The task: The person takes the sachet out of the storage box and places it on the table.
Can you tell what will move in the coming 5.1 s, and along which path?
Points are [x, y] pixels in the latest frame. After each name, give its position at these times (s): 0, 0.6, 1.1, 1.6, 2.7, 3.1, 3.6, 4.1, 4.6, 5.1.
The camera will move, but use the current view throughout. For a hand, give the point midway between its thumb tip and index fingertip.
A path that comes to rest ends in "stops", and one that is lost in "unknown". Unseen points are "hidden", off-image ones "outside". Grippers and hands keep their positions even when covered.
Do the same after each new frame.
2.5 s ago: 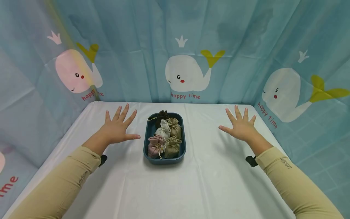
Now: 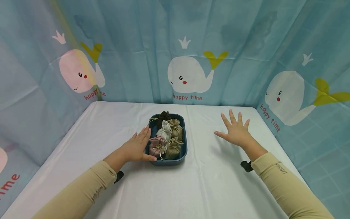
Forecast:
khaki drawstring sachet: [173, 150] [173, 150] [173, 150] [173, 150] [173, 150] [173, 150] [172, 150] [173, 150] [173, 148] [174, 143]
right hand: [216, 123] [207, 118] [196, 119] [188, 119] [173, 137] [171, 141] [171, 144] [172, 143] [173, 139] [176, 135]

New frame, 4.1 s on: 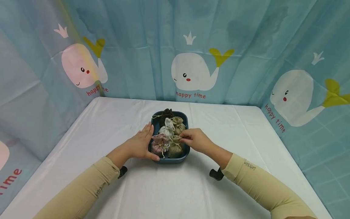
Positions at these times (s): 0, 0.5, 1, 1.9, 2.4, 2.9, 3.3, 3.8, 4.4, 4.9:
khaki drawstring sachet: [176, 148] [176, 147] [177, 142] [195, 124] [202, 125] [208, 126] [208, 128] [207, 129] [208, 129] [211, 129]
right hand: [175, 141] [177, 138] [179, 134] [200, 117] [207, 118] [212, 119] [213, 121] [211, 123] [211, 119] [208, 113]

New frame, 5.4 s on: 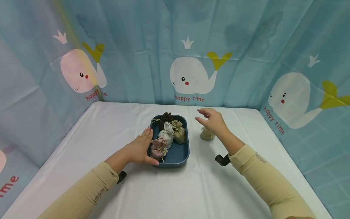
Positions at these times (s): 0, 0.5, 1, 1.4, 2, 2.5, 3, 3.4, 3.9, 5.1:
pink drawstring sachet: [159, 150] [159, 150] [159, 150] [159, 150] [159, 150] [160, 151] [163, 152] [167, 150] [172, 143] [201, 120]
right hand: [193, 114] [176, 120] [163, 130] [157, 136] [156, 142] [159, 143] [162, 142] [166, 139] [174, 130] [208, 107]

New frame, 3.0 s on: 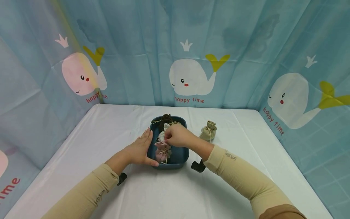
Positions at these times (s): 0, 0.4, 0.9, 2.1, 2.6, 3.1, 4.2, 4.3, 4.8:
pink drawstring sachet: [162, 153] [166, 151] [171, 143] [200, 120] [213, 113] [221, 112] [217, 122] stops
right hand: [162, 143] [166, 140] [173, 131] [206, 108] [221, 101] [228, 102] [222, 114] [221, 115] [219, 118]

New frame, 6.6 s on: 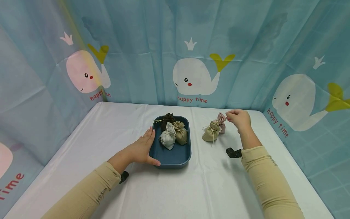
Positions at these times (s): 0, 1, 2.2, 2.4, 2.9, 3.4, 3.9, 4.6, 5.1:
right hand: [224, 113] [197, 114] [173, 129] [172, 131] [171, 135] [170, 136] [171, 136] [171, 132] [171, 132]

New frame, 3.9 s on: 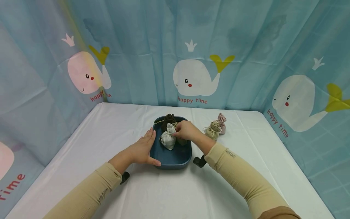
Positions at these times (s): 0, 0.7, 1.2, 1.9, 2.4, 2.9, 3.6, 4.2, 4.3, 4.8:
white drawstring sachet: [168, 139] [169, 139] [171, 139] [174, 134] [179, 130] [187, 126] [210, 118] [230, 114] [231, 116] [237, 121]
right hand: [171, 137] [172, 132] [172, 132] [175, 126] [181, 122] [191, 117] [215, 109] [237, 105] [239, 106] [244, 111]

